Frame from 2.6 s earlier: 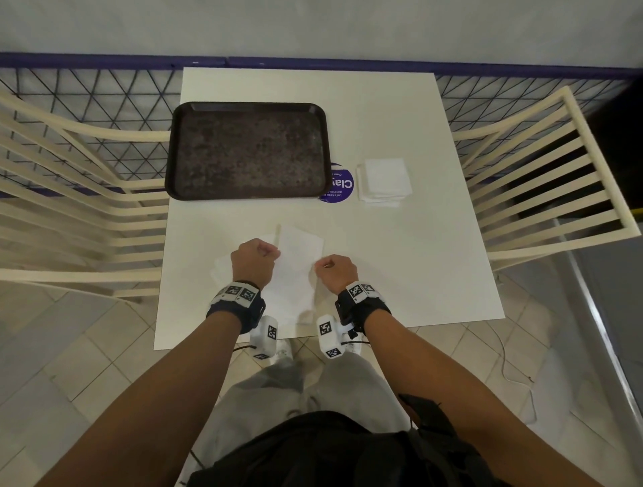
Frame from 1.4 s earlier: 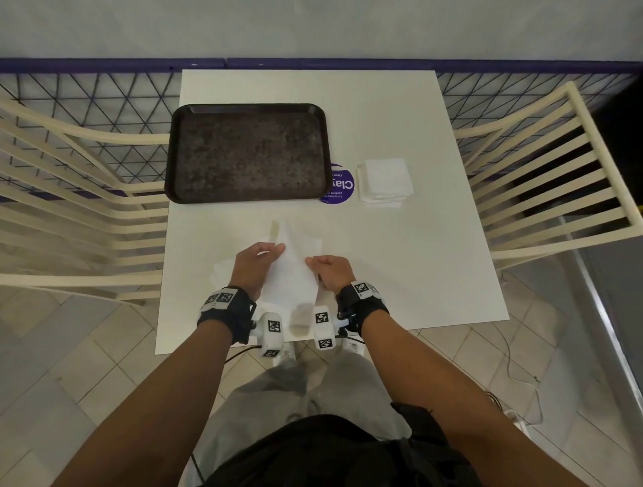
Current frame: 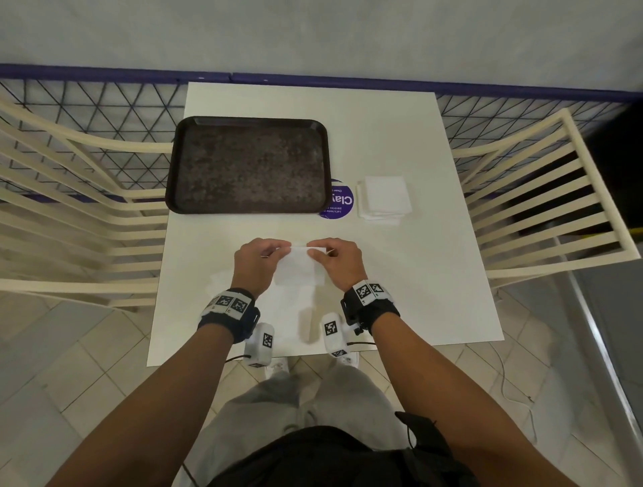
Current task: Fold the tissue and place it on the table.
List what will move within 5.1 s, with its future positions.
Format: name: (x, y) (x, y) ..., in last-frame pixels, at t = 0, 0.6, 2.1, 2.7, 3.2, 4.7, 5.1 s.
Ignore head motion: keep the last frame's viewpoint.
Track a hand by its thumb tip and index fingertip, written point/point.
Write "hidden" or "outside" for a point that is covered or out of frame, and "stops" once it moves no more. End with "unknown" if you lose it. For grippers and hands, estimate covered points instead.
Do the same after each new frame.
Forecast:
white paper tissue: (298, 263) (298, 247) (386, 190) stops
white paper tissue: hidden hidden (289, 282) (289, 282) (282, 288) (300, 229) (302, 219)
left hand: (286, 248)/(288, 246) (289, 231)/(292, 233) (283, 248)/(289, 247) (272, 267)/(265, 263) (266, 273)/(262, 274) (288, 211)/(286, 204) (289, 206)/(287, 205)
right hand: (310, 250)/(309, 244) (303, 228)/(305, 231) (404, 190)/(406, 187) (337, 245)/(332, 242) (296, 281)/(302, 285) (319, 209)/(315, 204) (316, 202)/(313, 199)

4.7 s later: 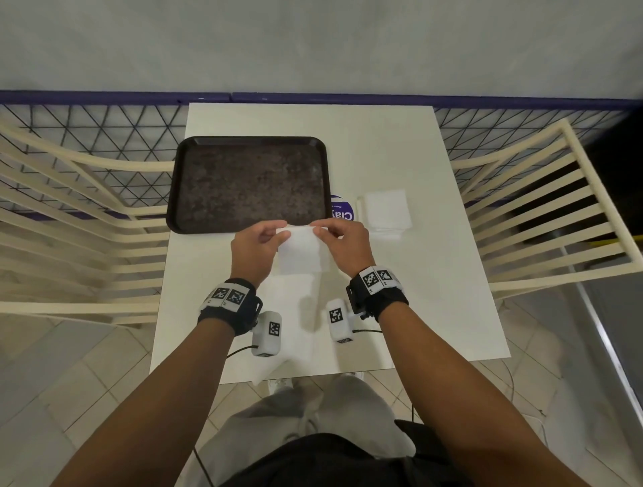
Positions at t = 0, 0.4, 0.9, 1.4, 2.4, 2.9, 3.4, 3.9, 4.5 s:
white paper tissue: (299, 249) (301, 239) (303, 239) (309, 239) (386, 208) stops
white paper tissue: (294, 316) (294, 316) (294, 316) (294, 316) (294, 316) (294, 316) (292, 308) (289, 302) (285, 305)
left hand: (288, 231)/(285, 225) (288, 227)/(286, 226) (285, 219)/(284, 217) (286, 218)/(287, 215) (274, 260)/(279, 258) (267, 277)/(267, 273) (276, 296)/(269, 295) (267, 288)/(267, 291) (267, 288)/(266, 291)
right hand: (318, 229)/(315, 224) (315, 222)/(312, 219) (315, 213)/(315, 216) (321, 223)/(325, 225) (400, 200)/(408, 195) (332, 269)/(327, 267) (310, 298)/(317, 299) (319, 296)/(318, 293) (309, 295)/(309, 301)

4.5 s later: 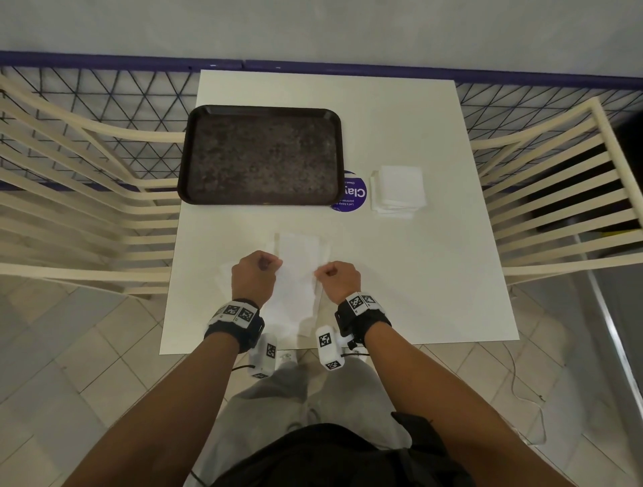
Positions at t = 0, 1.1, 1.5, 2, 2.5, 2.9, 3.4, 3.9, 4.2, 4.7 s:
white paper tissue: (295, 278) (310, 263) (304, 261) (298, 254) (299, 240) (303, 244) (316, 234) (396, 183) (403, 183) (403, 185)
left hand: (277, 261)/(277, 263) (290, 242)/(270, 237) (290, 242)/(290, 235) (283, 234)/(285, 236) (289, 222)/(293, 227) (279, 218)/(285, 221) (293, 210)/(296, 213) (300, 229)/(302, 233) (294, 238)/(298, 240) (278, 258)/(276, 255)
right hand: (319, 270)/(319, 275) (322, 252)/(323, 228) (318, 248)/(317, 232) (316, 237)/(315, 234) (300, 220)/(304, 222) (322, 215)/(322, 216) (332, 231)/(333, 230) (414, 181)/(415, 181) (418, 180)/(424, 178) (357, 233)/(351, 226)

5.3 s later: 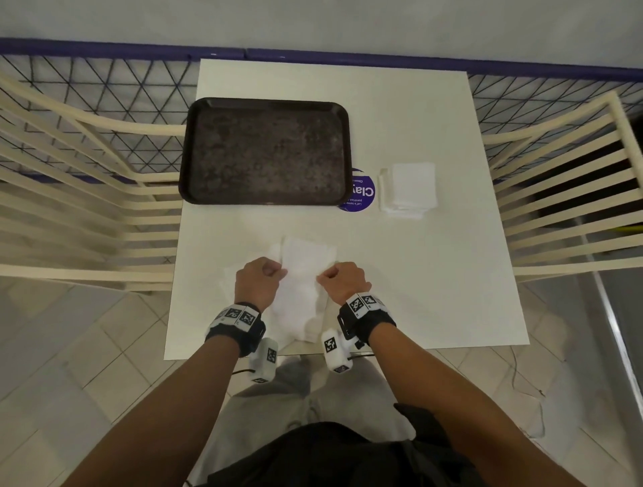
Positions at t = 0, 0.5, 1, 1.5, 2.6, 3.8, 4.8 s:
white paper tissue: (301, 283) (301, 284) (304, 256) (305, 258) (310, 250) (413, 182) (414, 183)
left hand: (284, 270)/(280, 269) (283, 266)/(282, 268) (285, 233)/(279, 235) (293, 243)/(292, 233) (288, 225)/(293, 228) (291, 244)/(294, 249) (283, 261)/(272, 257)
right hand: (318, 276)/(322, 279) (325, 277)/(322, 280) (321, 247)/(332, 227) (321, 245)/(321, 236) (329, 224)/(328, 224) (437, 184)/(436, 182) (324, 267)/(325, 269)

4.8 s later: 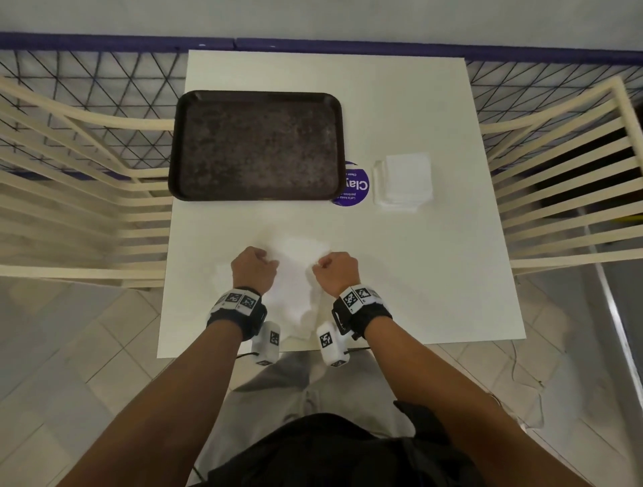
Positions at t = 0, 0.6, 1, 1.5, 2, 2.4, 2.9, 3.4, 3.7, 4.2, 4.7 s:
white paper tissue: (294, 284) (285, 279) (287, 272) (295, 265) (297, 267) (297, 259) (297, 258) (295, 255) (298, 248) (340, 209) (406, 174)
left hand: (274, 259)/(264, 255) (269, 258)/(266, 257) (270, 252)/(264, 253) (283, 257)/(283, 242) (284, 252)/(284, 249) (283, 247)/(280, 247) (285, 238)/(286, 242) (269, 230)/(274, 233) (270, 227)/(274, 228) (282, 228)/(284, 229) (272, 250)/(275, 251)
right hand: (316, 264)/(317, 266) (300, 271)/(303, 270) (299, 269)/(309, 261) (307, 255)/(312, 243) (310, 249)/(309, 245) (314, 241)/(313, 241) (297, 236)/(301, 234) (317, 228)/(314, 227) (312, 227)/(319, 226) (357, 209)/(360, 211) (425, 170)/(430, 169)

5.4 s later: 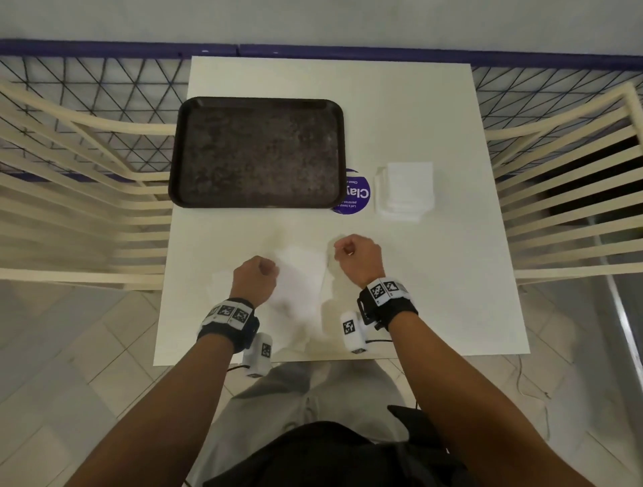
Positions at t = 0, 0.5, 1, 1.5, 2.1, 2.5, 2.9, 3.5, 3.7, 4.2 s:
white paper tissue: (299, 293) (296, 290) (291, 286) (293, 280) (289, 284) (291, 276) (287, 271) (297, 264) (296, 258) (367, 204)
left hand: (274, 266)/(272, 267) (277, 277)/(271, 275) (270, 275)/(268, 277) (274, 268)/(272, 272) (276, 266)/(268, 245) (276, 262)/(278, 258) (277, 256)/(281, 258) (271, 240)/(279, 243) (271, 236)/(280, 238) (277, 239)/(284, 241)
right hand: (341, 249)/(337, 248) (308, 277)/(322, 285) (315, 279)/(315, 283) (306, 274)/(314, 275) (304, 273)/(311, 241) (309, 263)/(307, 257) (288, 258)/(292, 253) (316, 232)/(320, 231) (312, 249)/(320, 246) (386, 204)/(387, 204)

